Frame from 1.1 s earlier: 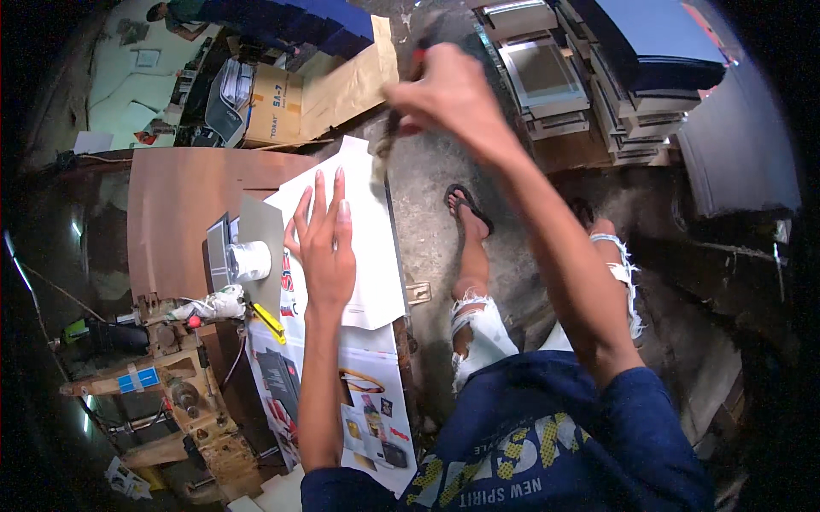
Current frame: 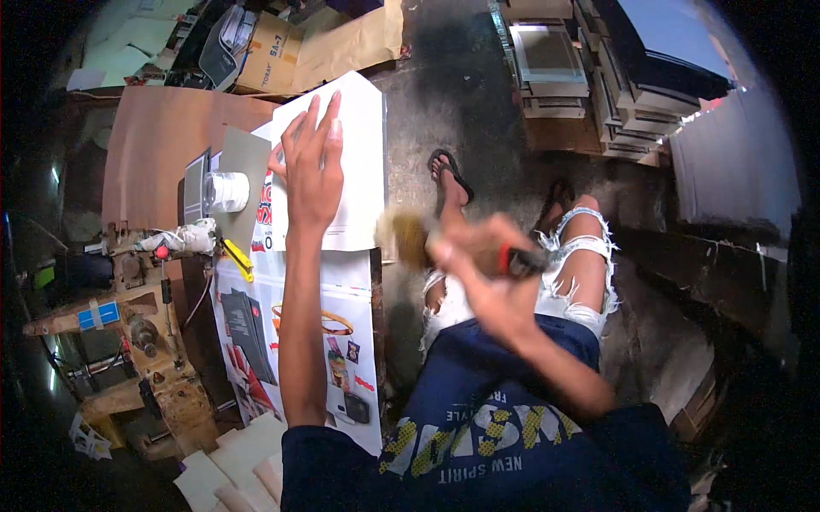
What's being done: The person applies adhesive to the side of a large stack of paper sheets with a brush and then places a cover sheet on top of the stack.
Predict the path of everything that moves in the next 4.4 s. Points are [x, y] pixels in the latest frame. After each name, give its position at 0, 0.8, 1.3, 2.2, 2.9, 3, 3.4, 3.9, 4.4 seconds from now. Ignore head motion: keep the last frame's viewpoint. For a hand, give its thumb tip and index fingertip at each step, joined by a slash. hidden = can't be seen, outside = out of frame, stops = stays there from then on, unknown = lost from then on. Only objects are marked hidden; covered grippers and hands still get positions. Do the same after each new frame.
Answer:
wide glue brush: [451, 248] [403, 217] [407, 160] [218, 172] [213, 183] stops
dark grey cover sheet with white-bordered cardboard backing: [247, 333] [247, 333] [247, 333] [247, 333] [247, 333] [240, 320] [197, 330] [154, 250] [301, 181]
left hand: [339, 131]/[339, 97] [346, 133]/[334, 114] [276, 149]/[280, 119] [257, 187]/[291, 184] [283, 180]/[289, 184] [286, 179]/[293, 184] [279, 184]/[282, 185] [286, 195]/[281, 177] [280, 191]/[282, 169]
right hand: [440, 237]/[447, 231] [401, 229]/[399, 212] [366, 199]/[380, 146] [207, 180]/[203, 168] [259, 288]/[261, 261] [258, 282]/[255, 259] [213, 272]/[213, 260] [290, 216]/[241, 219] [394, 254]/[349, 230]

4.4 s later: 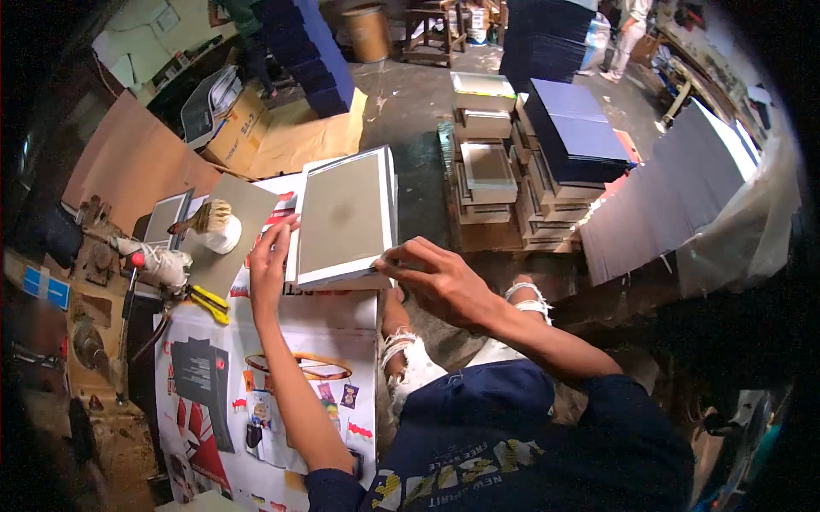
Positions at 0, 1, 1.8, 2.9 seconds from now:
dark grey cover sheet with white-bordered cardboard backing: [343, 216] [347, 212] [340, 214] [375, 220]
thick stack of white paper sheets: [347, 234] [347, 234] [347, 234] [384, 232]
left hand: [293, 234]/[295, 217] [317, 243]/[301, 212] [294, 195]/[288, 183] [311, 204]/[303, 214]
right hand: [410, 286]/[379, 262] [414, 259]/[414, 252] [397, 292]/[395, 279] [396, 276]/[408, 267]

